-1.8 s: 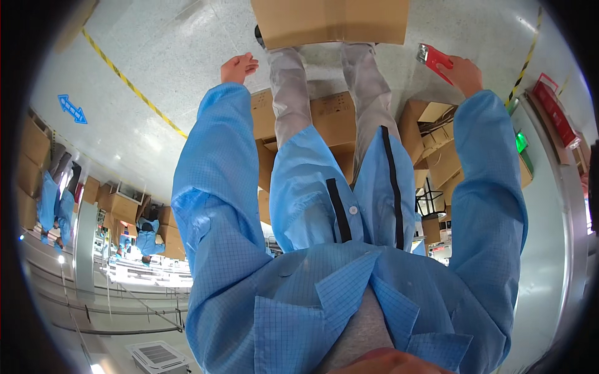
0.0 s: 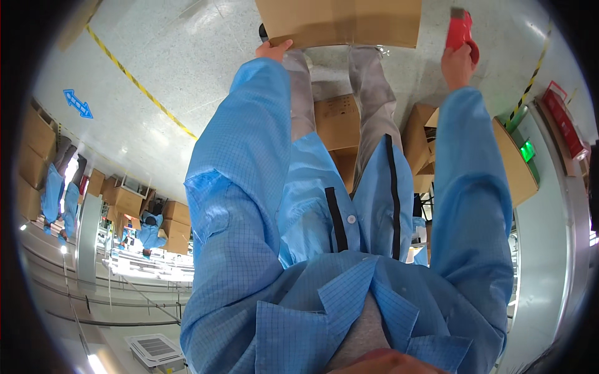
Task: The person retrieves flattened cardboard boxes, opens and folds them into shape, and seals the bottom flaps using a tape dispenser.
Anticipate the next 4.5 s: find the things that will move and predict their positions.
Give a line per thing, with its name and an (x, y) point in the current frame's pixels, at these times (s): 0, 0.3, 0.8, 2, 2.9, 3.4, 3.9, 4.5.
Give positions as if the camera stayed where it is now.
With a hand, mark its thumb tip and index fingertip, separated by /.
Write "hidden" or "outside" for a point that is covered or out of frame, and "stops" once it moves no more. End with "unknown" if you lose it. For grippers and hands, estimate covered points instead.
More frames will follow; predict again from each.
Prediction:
red tape dispenser: (461, 36) (385, 1) stops
brown cardboard box: (339, 22) (339, 22) (335, 23) (329, 18) (341, 14) outside outside hidden
left hand: (291, 41)/(279, 43) (291, 39)/(283, 40) (289, 39)/(273, 43) (301, 32)/(295, 30) (283, 28)/(289, 35) (307, 20)/(296, 17) (326, 11)/outside unknown
right hand: (452, 58)/(458, 51) (415, 28)/(416, 14) (411, 38)/(409, 43) (331, 19)/(333, 33) (423, 38)/(401, 33) (331, 52)/(327, 51) (494, 66)/(495, 61) unknown

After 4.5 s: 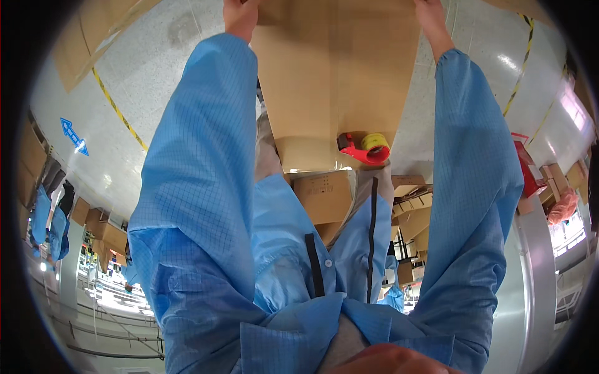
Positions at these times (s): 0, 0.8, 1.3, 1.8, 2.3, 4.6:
brown cardboard box: (332, 79) (362, 84) (339, 81) (359, 80) (355, 84) (362, 119)
left hand: (258, 0)/outside outside outside outside outside (382, 27)/outside
right hand: outside (414, 13)/outside outside outside outside (304, 167)/(303, 166)

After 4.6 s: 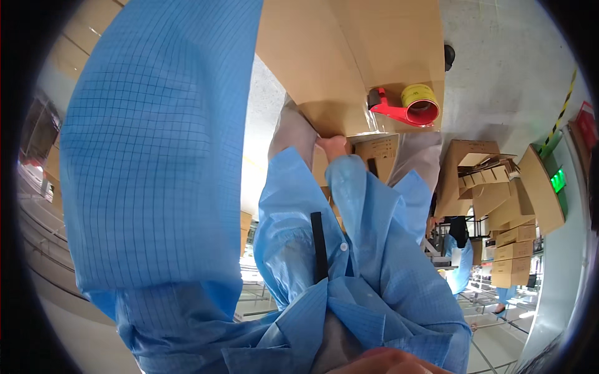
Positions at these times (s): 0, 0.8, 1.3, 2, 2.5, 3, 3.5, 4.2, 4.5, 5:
red tape dispenser: (405, 106) (392, 114) (489, 44) outside (89, 72) (102, 222) (165, 137) (167, 164) (189, 183) (176, 132)
brown cardboard box: (356, 61) (329, 70) (326, 83) (282, 87) (175, 160) (183, 256) (224, 183) (230, 200) (251, 198) (276, 211)
left hand: outside outside (212, 20)/(210, 19) (213, 106)/(226, 111) (195, 199)/(208, 192) (224, 273)/(229, 267) (262, 198)/(264, 187) (255, 214)/(255, 206) (267, 206)/(267, 199) (264, 183)/(266, 179)
right hand: (316, 133)/(318, 132) (404, 135)/(411, 118) (466, 35)/(474, 31) (255, 4)/outside (119, 100)/(127, 81) (129, 233)/(130, 221) (176, 146)/(178, 137) (181, 170)/(181, 165) (194, 189)/(196, 186) (192, 145)/(194, 138)

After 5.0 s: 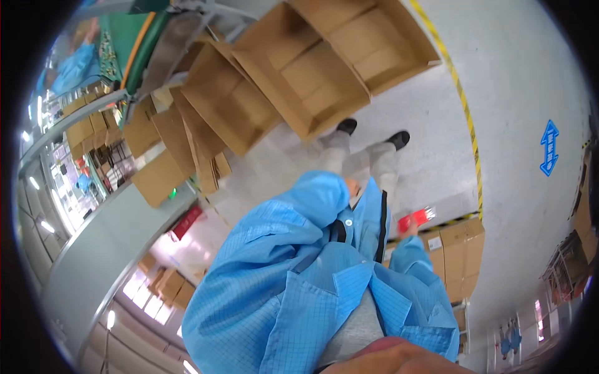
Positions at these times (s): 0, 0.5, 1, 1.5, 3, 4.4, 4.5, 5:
red tape dispenser: (416, 221) (380, 224) (297, 264) (241, 247) (253, 275) (295, 283) (302, 277) (335, 256)
brown cardboard box: hidden hidden (315, 278) (315, 278) (311, 280) (305, 258) (310, 254) (368, 249)
left hand: (357, 186)/(353, 191) (290, 116)/(293, 114) (375, 240)/(370, 237) (331, 283)/(337, 283) (329, 274)/(336, 280) (256, 249)/(253, 243) (255, 248)/(252, 242) (311, 260)/(314, 255)
right hand: (410, 212)/(407, 213) (372, 226)/(372, 221) (298, 261)/(298, 256) (244, 252)/(246, 246) (254, 276)/(258, 270) (296, 286)/(294, 280) (303, 281)/(301, 275) (332, 256)/(333, 254)

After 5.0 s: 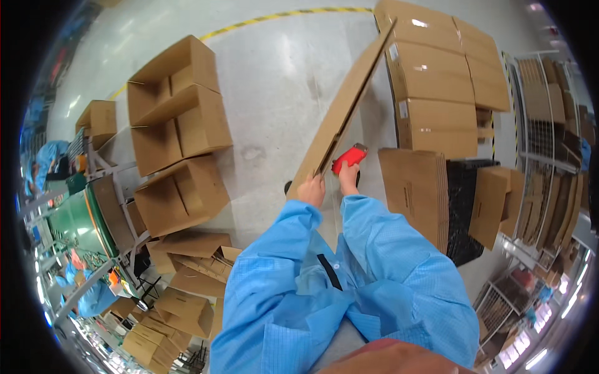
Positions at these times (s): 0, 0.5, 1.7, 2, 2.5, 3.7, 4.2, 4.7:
red tape dispenser: (349, 159) (360, 148) (382, 99) (380, 128) (379, 148) (348, 139) (324, 100) (323, 94)
brown cardboard box: (342, 108) (346, 132) (307, 145) (292, 154) (301, 146) (319, 139) (300, 145) (292, 152)
left hand: (321, 180)/(318, 176) (337, 191)/(330, 177) (229, 173)/(225, 160) (226, 167)/(223, 155) (232, 151)/(234, 140) (288, 153)/(276, 147) (286, 160)/(274, 157) (273, 160)/(262, 162)
right hand: (344, 161)/(348, 162) (342, 152)/(361, 153) (371, 117)/(385, 103) (373, 139)/(381, 130) (367, 132)/(373, 137) (337, 131)/(339, 134) (325, 85)/(325, 95) (324, 101)/(329, 100)

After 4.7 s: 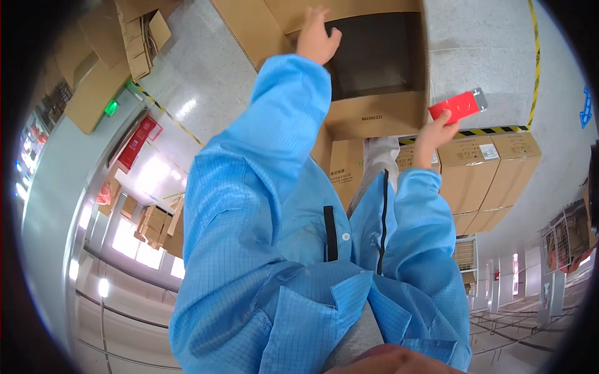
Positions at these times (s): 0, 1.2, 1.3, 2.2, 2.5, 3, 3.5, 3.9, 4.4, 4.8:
red tape dispenser: (458, 107) (413, 81) (409, 80) (365, 86) (364, 89) (367, 93) (377, 105) (374, 102) (367, 102) (368, 106)
brown cardboard box: (360, 75) (369, 46) (368, 44) (346, 60) (351, 65) (351, 65) (351, 65) (351, 65) (343, 55) (366, 86)
left hand: (331, 31)/(320, 12) outside outside (343, 30)/(344, 13) (357, 65)/(358, 64) (352, 48)/(354, 47) outside outside outside (354, 51)/(370, 36)
right hand: (448, 109)/(449, 110) (407, 93)/(411, 81) (407, 92)/(407, 83) (361, 88)/(364, 90) (362, 92)/(366, 91) (367, 99)/(370, 101) (375, 107)/(379, 111) (371, 104)/(375, 107) (367, 104)/(373, 106) (368, 110)/(375, 112)

